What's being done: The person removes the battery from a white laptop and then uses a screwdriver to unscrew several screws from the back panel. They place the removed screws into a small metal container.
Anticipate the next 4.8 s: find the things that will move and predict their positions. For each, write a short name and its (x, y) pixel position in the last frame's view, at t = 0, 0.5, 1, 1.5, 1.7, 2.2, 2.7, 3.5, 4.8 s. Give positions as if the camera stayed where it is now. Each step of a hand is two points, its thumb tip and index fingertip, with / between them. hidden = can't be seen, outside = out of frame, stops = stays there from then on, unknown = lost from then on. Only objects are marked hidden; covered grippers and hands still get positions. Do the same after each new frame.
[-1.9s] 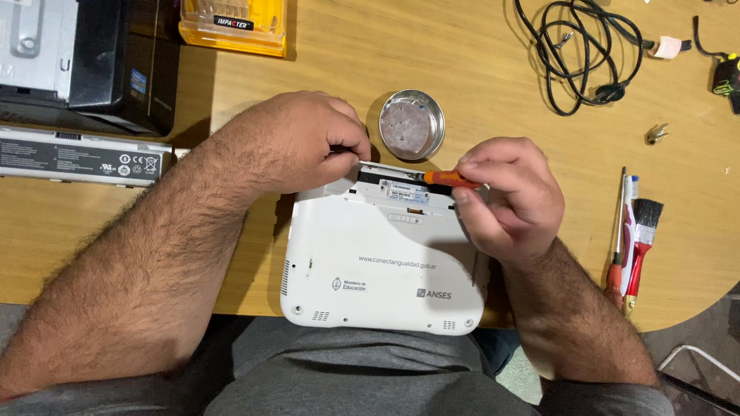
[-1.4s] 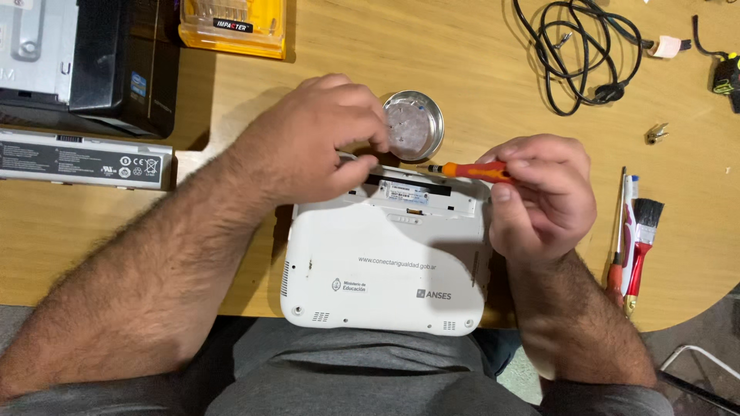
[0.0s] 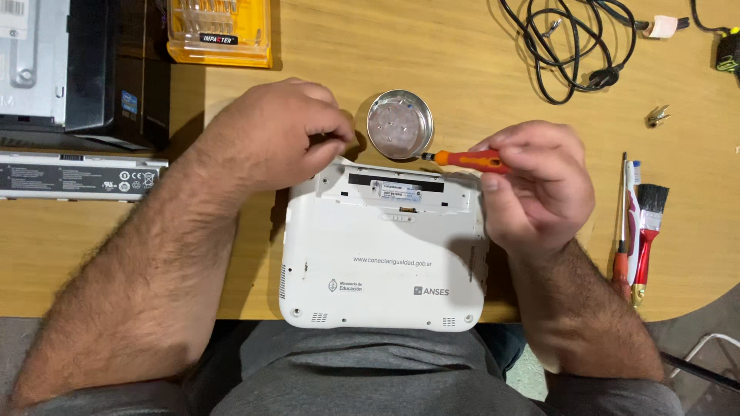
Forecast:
red and orange screwdriver: (474, 161) (381, 177) (369, 171) stops
white laptop: (384, 247) (376, 251) (369, 252) stops
left hand: (337, 145)/(348, 143) (323, 156)/(339, 157) stops
right hand: (492, 170)/(508, 152) (387, 189)/(392, 173) (374, 177)/(378, 166) (380, 177)/(385, 166) (379, 177)/(384, 166) (379, 175)/(384, 164) (380, 175)/(385, 164) (380, 179)/(380, 170) (384, 178)/(391, 167)

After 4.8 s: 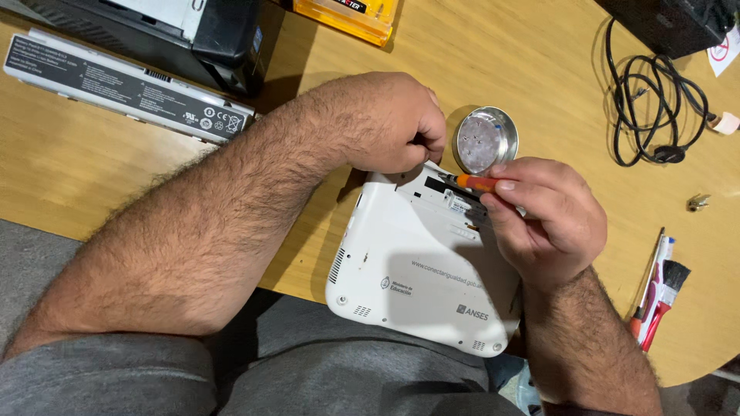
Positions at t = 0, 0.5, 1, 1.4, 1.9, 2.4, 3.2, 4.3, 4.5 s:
left hand: (414, 151)/(425, 163) (416, 153)/(428, 162) (415, 155)/(427, 163) (414, 151)/(425, 165) (414, 155)/(424, 162) (413, 154)/(424, 163) (475, 189)/(491, 190) (424, 132)/(432, 136) (422, 135)/(434, 135)
right hand: (489, 195)/(501, 188) (484, 192)/(486, 190) (482, 192)/(500, 179) (482, 198)/(492, 190) (498, 204)/(496, 175) (492, 193)/(489, 189) (507, 193)/(499, 190) (517, 189)/(501, 190) (499, 207)/(499, 192)

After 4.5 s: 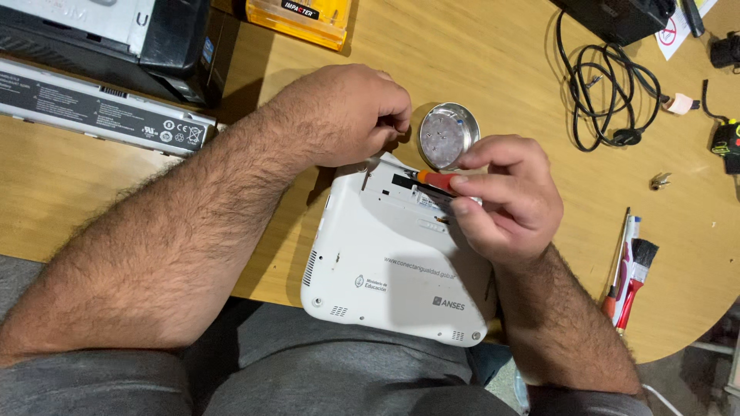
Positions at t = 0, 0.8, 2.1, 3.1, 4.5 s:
left hand: (385, 133)/(397, 133) (395, 153)/(406, 154) (393, 153)/(404, 160) (432, 178)/(442, 174) (437, 195)/(437, 167)
right hand: (458, 197)/(457, 182) (460, 187)/(471, 167) (465, 181)/(466, 165) (470, 175)/(455, 178) (458, 187)/(458, 171)

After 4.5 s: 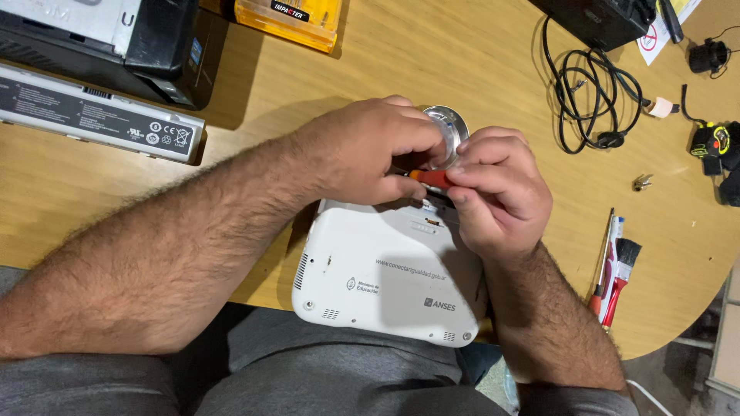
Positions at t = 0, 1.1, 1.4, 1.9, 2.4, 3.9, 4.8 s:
red and orange screwdriver: (434, 178) (432, 177) (438, 180) (434, 180) (433, 177) (433, 182) (453, 183)
left hand: (428, 197)/(427, 170) (419, 187)/(419, 177) (423, 198)/(422, 171) (383, 132)/(395, 132) (380, 160)/(386, 160) (382, 167)/(385, 163) (389, 180)/(402, 165)
right hand: (449, 190)/(448, 173) (458, 189)/(443, 179) (441, 192)/(450, 174) (434, 197)/(446, 181) (441, 185)/(446, 178) (441, 186)/(437, 191) (470, 191)/(471, 198)

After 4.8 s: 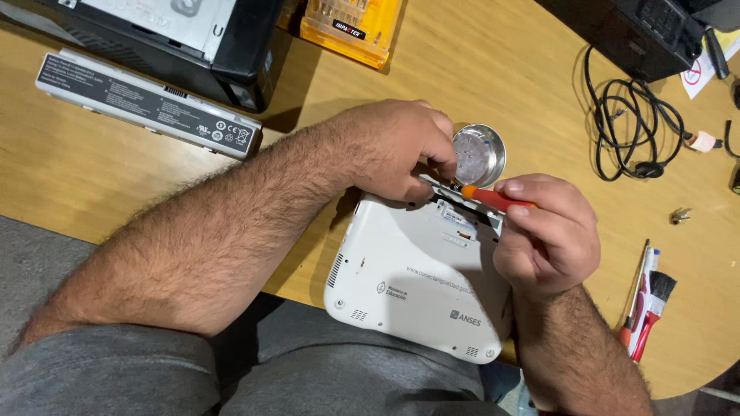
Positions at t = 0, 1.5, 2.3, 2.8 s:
red and orange screwdriver: (491, 199) (691, 226) (662, 317) (653, 322)
white laptop: (422, 268) (441, 267) stops
left hand: (427, 192)/(440, 179) (445, 121)/(446, 120) (437, 151)/(440, 151) (430, 185)/(434, 178)
right hand: (508, 208)/(509, 214) (733, 243)/outside (692, 343)/(714, 323) (677, 330)/(694, 319)

